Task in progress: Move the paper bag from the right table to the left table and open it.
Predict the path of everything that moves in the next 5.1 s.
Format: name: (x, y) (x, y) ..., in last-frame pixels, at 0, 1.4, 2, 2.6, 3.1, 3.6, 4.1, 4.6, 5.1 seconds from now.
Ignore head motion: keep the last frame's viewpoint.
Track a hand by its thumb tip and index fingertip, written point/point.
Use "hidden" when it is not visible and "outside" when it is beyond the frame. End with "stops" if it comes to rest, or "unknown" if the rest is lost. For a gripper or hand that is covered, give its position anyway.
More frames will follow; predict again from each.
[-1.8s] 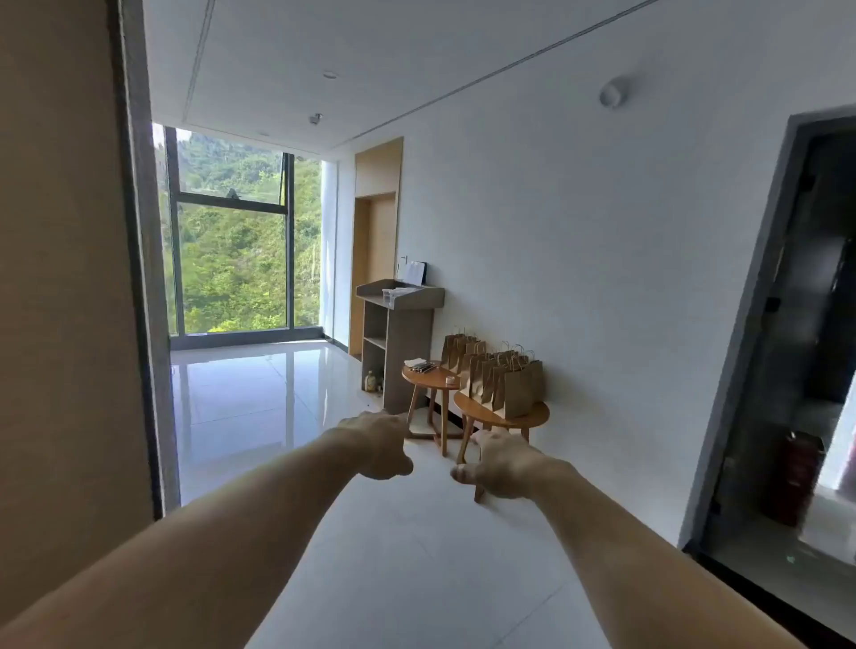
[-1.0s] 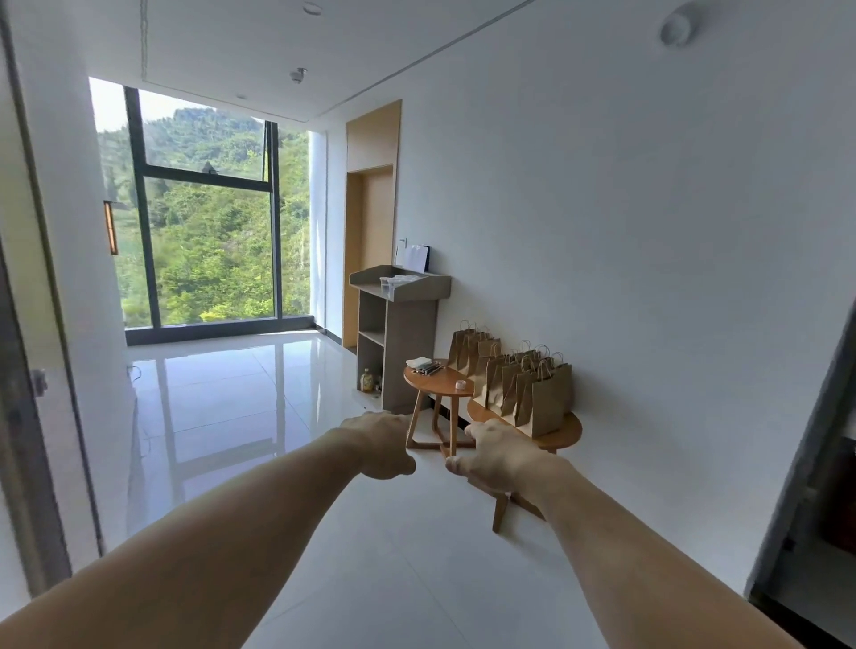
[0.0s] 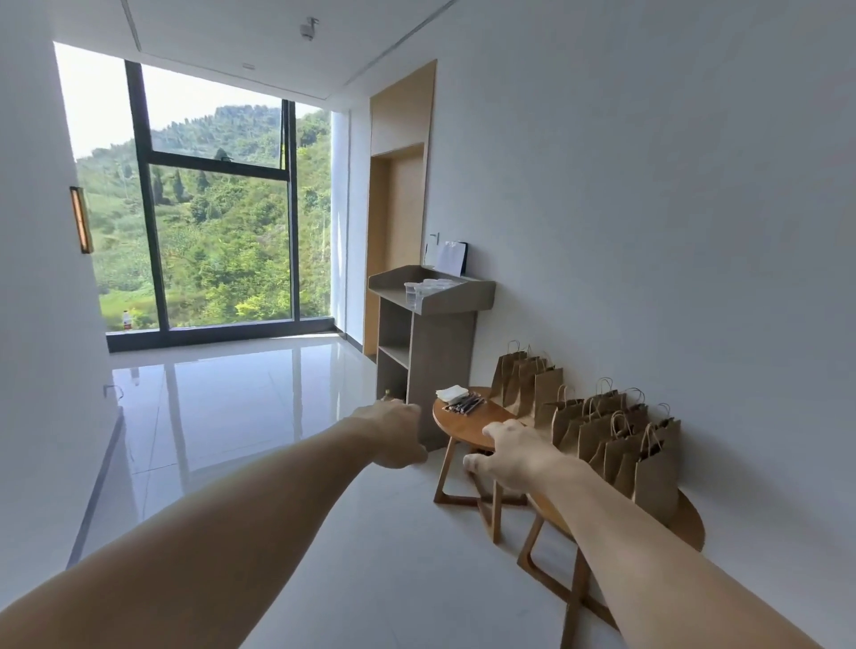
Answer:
brown paper bag: (546, 396) (546, 396) (546, 396) (546, 396) (546, 396) (542, 381) (504, 367) (486, 373) (487, 366)
left hand: (425, 446)/(417, 417) (421, 319)/(420, 315) (465, 322)/(467, 318) (506, 337)/(511, 338) (525, 354)/(529, 356) (526, 354)/(531, 355) (497, 355)/(502, 359) (483, 372)/(479, 375) (482, 374)/(477, 378)
right hand: (464, 455)/(485, 430) (434, 322)/(445, 322) (471, 324)/(481, 326) (508, 341)/(522, 347) (543, 365)/(542, 364) (549, 367)/(546, 365) (511, 360)/(510, 359) (493, 375)/(494, 376) (493, 378)/(501, 380)

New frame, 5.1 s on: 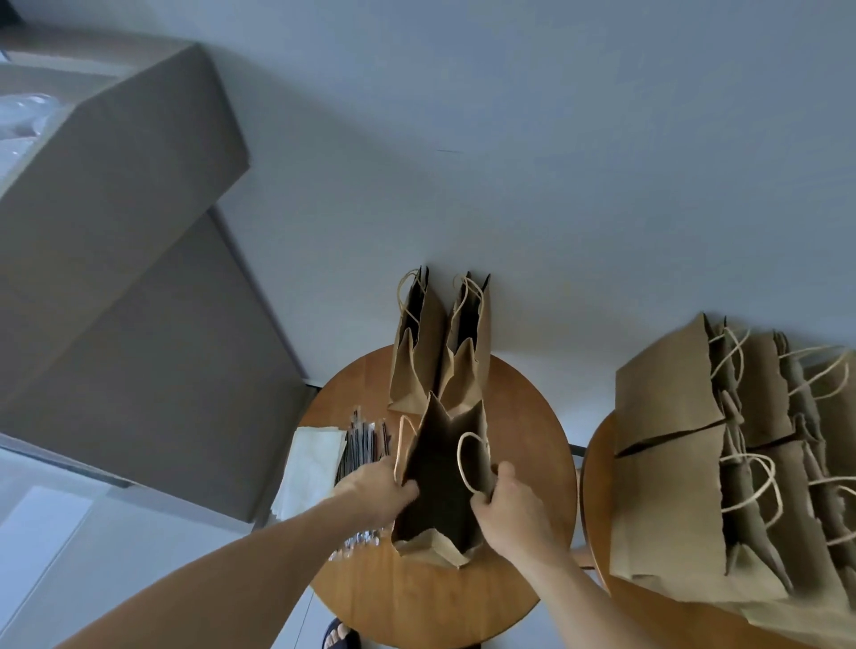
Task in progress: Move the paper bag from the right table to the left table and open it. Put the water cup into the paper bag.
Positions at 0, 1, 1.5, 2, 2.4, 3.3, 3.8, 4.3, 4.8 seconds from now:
brown paper bag: (440, 484) (211, 527) (211, 527) (211, 527) (211, 527) (211, 527) (419, 486) (426, 487) (449, 470)
clear lidded water cup: outside outside outside outside outside (425, 297) (444, 371) (463, 401) (447, 467)
left hand: (415, 478)/(399, 482) (117, 201)/(114, 142) outside outside outside (382, 314)/(388, 268) (422, 516)/(414, 454) (405, 458)/(403, 482) (408, 463)/(408, 478)
right hand: (470, 492)/(486, 474) (245, 230)/(255, 191) outside outside outside (402, 315)/(404, 223) (428, 384)/(450, 316) (452, 419)/(465, 347) (438, 491)/(441, 427)

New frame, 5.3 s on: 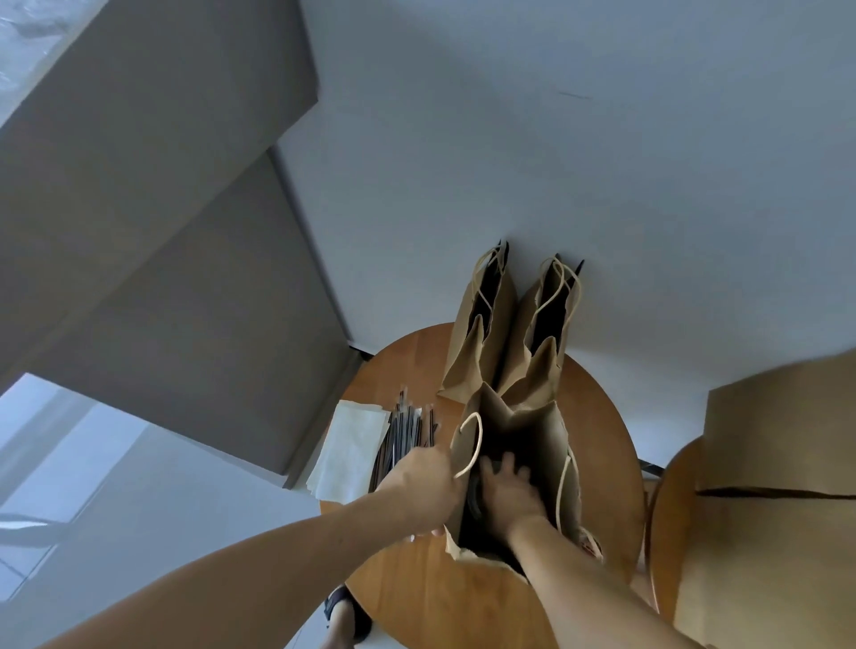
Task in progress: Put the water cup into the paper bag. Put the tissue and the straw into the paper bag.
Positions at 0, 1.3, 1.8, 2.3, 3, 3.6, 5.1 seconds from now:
white tissue: hidden (348, 450) (348, 450) (355, 445) (358, 442) (384, 379) (545, 337)
wrapped black straw: hidden (404, 430) (404, 430) (404, 430) (431, 452) (382, 375) (540, 345)
left hand: (443, 475)/(446, 480) (324, 413)/(325, 417) (325, 422)/(329, 430) (343, 414)/(336, 411) (363, 428)/(363, 426) (378, 374)/(384, 382) (502, 486)/(478, 480)
right hand: (486, 508)/(484, 459) (365, 442)/(372, 451) (373, 464)/(374, 469) (351, 444)/(354, 445) (432, 472)/(439, 469) (383, 398)/(381, 397) (539, 348)/(552, 341)

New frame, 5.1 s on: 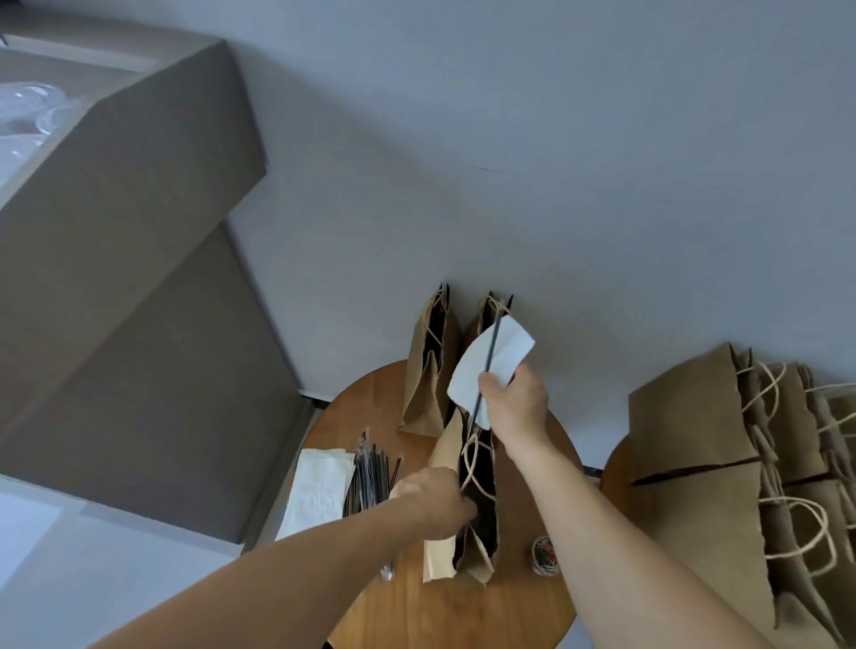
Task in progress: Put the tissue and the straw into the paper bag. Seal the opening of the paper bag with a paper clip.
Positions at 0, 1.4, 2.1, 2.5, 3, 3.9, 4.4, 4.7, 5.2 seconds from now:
brown paper bag: (463, 508) (474, 498) (471, 508) (475, 513) (485, 496) (497, 491) (497, 492) (495, 491) (486, 491)
white tissue: (490, 364) (454, 499) hidden hidden hidden hidden hidden hidden hidden
yellow paper clip: hidden hidden hidden hidden hidden hidden (553, 551) (525, 526) hidden
left hand: (470, 501)/(448, 500) (426, 500)/(426, 515) (473, 516)/(476, 510) (476, 505)/(466, 517) (467, 467)/(459, 482) (473, 464)/(478, 468) (479, 460)/(480, 465) stops
right hand: (486, 374)/(496, 367) (457, 483)/(461, 467) (512, 465)/(506, 475) (506, 487)/(499, 469) (520, 461)/(525, 458) (549, 544)/(555, 544) (557, 545)/(563, 548) (530, 529)/(525, 508) (502, 454)/(486, 440)

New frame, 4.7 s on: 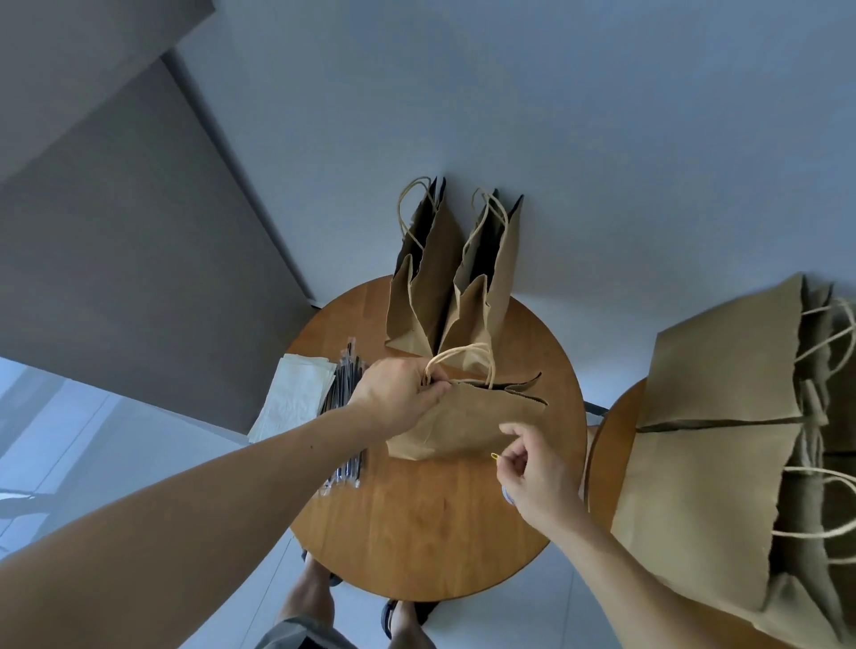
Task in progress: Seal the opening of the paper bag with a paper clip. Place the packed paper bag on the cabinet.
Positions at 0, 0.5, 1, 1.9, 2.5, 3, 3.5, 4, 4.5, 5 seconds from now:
brown paper bag: (464, 418) (457, 417) (455, 416) (455, 419) (451, 421) (466, 419) (458, 365) (271, 249) outside outside
yellow paper clip: (496, 458) hidden hidden hidden hidden (456, 394) (420, 319) outside hidden hidden
left hand: (444, 381)/(444, 386) (440, 381)/(445, 381) (440, 382)/(440, 378) (435, 375)/(444, 377) (437, 381)/(439, 379) (379, 415)/(376, 418) (319, 361)/(329, 361) outside unknown
right hand: (496, 461)/(494, 440) (465, 378)/(450, 360) (455, 374)/(449, 358) (453, 376)/(450, 368) (453, 384)/(454, 370) (514, 407)/(514, 398) (510, 334)/(509, 348) outside unknown

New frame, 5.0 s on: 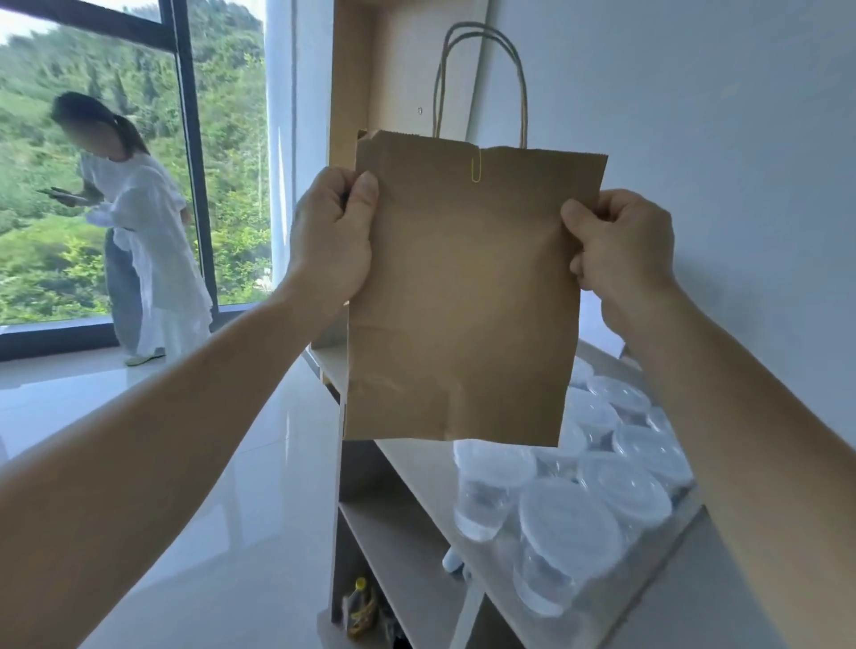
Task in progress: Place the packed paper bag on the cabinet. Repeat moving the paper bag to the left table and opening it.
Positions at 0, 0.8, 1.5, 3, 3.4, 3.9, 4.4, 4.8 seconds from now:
brown paper bag: (468, 294) (441, 323) (455, 334) (459, 305) (459, 305) hidden hidden hidden
yellow paper clip: (476, 165) (422, 231) (446, 251) hidden hidden hidden hidden hidden
left hand: (365, 173)/(367, 203) (376, 236)/(360, 245) (412, 258)/(404, 266) (531, 335)/(543, 309) outside outside outside outside
right hand: (569, 202)/(570, 218) (460, 241)/(455, 246) (472, 251)/(464, 255) (570, 330)/(581, 345) outside outside outside outside

